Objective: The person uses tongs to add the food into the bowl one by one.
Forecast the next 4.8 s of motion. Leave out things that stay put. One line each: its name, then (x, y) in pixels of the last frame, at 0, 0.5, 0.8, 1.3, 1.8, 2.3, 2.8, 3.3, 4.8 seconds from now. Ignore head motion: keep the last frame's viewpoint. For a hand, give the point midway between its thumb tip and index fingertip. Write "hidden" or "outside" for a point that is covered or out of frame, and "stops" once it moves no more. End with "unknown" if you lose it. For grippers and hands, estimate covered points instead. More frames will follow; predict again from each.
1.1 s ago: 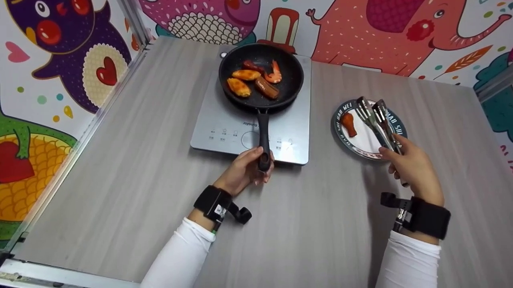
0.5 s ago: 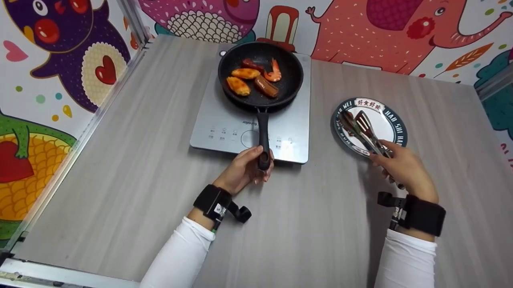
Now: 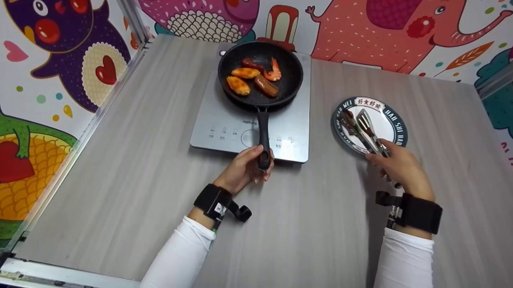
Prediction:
metal tongs: (372, 143) (370, 142) (368, 140) (372, 134) (374, 128) (366, 117) (338, 109) (308, 111) (284, 100)
reddish-brown chicken drumstick: (349, 122) (354, 121) (354, 119) (350, 112) (353, 106) (342, 90) (310, 81) (283, 90) (263, 81)
right hand: (372, 150) (369, 150) (367, 148) (372, 142) (375, 137) (367, 127) (339, 122) (310, 125) (289, 114)

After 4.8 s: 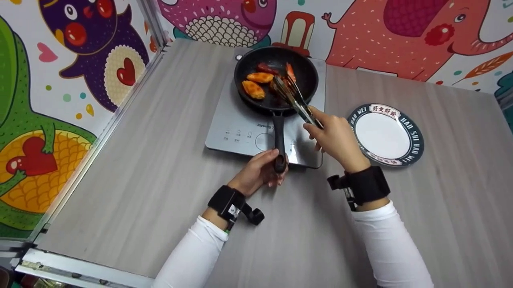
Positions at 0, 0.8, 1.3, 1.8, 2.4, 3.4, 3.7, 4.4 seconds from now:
metal tongs: (300, 105) (292, 97) (289, 97) (291, 99) (302, 112) (352, 155) (348, 166) (342, 177)
right hand: (304, 119) (296, 109) (293, 108) (297, 111) (310, 129) (357, 168) (353, 173) (341, 179)

